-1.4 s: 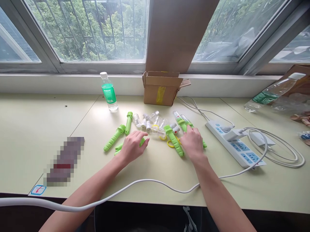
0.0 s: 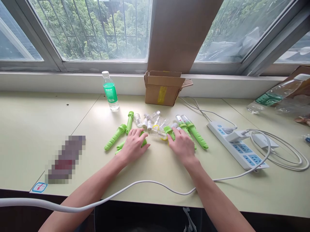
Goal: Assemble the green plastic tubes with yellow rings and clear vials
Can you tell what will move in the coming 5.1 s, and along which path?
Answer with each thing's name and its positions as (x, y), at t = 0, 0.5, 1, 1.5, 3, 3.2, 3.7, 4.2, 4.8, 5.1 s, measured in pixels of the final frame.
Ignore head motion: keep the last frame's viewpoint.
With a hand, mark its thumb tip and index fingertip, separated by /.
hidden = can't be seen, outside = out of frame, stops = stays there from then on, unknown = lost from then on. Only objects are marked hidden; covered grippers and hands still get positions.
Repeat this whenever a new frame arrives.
green plastic tube: (172, 137) (170, 137) (168, 137) (168, 136) (165, 136) (162, 137) (157, 143) stops
clear vial: (159, 133) (157, 145) (156, 143) (154, 137) (153, 136) (152, 137) hidden hidden hidden hidden
left hand: (148, 144)/(148, 138) (151, 147)/(152, 138) (151, 147)/(151, 140) (149, 144)/(150, 144) (149, 146)/(151, 140) (150, 145)/(151, 138) (152, 146)/(153, 137) (151, 147)/(153, 141) stops
right hand: (170, 135)/(172, 130) (167, 137)/(170, 130) (166, 137)/(168, 130) (166, 136)/(167, 128) (163, 137)/(161, 126) (160, 140)/(158, 128) (155, 145)/(151, 132) stops

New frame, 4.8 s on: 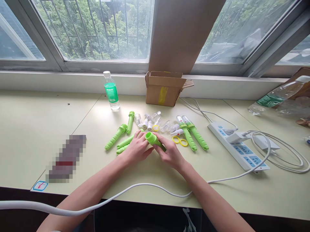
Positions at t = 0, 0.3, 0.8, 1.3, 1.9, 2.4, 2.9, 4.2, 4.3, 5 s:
yellow ring: hidden hidden hidden (154, 143) (153, 139) (150, 138) (148, 137) (147, 135) (147, 135) (150, 137)
left hand: (152, 148)/(154, 142) (152, 148)/(154, 142) (153, 147)/(154, 141) (157, 149)/(155, 142) (153, 145)/(154, 141) (150, 143)/(153, 137) (149, 141)/(150, 135) (149, 138)/(147, 134) (150, 139)/(148, 135) (153, 141)/(147, 140)
right hand: (155, 146)/(151, 133) (155, 146)/(151, 133) (155, 145)/(151, 133) (158, 142)/(157, 130) (158, 143)/(157, 130) (165, 136)/(160, 130) (157, 144)/(154, 132) (154, 145)/(151, 132) stops

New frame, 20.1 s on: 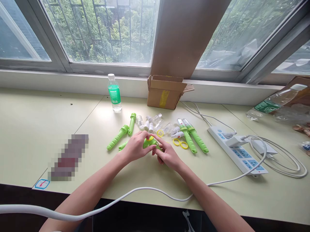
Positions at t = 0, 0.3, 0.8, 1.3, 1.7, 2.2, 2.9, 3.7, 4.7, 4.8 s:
right hand: (154, 149)/(151, 133) (154, 149)/(151, 134) (154, 149)/(151, 134) (153, 149)/(151, 134) (154, 149)/(151, 134) (153, 149)/(151, 134) (154, 150)/(152, 134) (154, 150)/(153, 136) (153, 150)/(154, 141) (153, 150)/(154, 141)

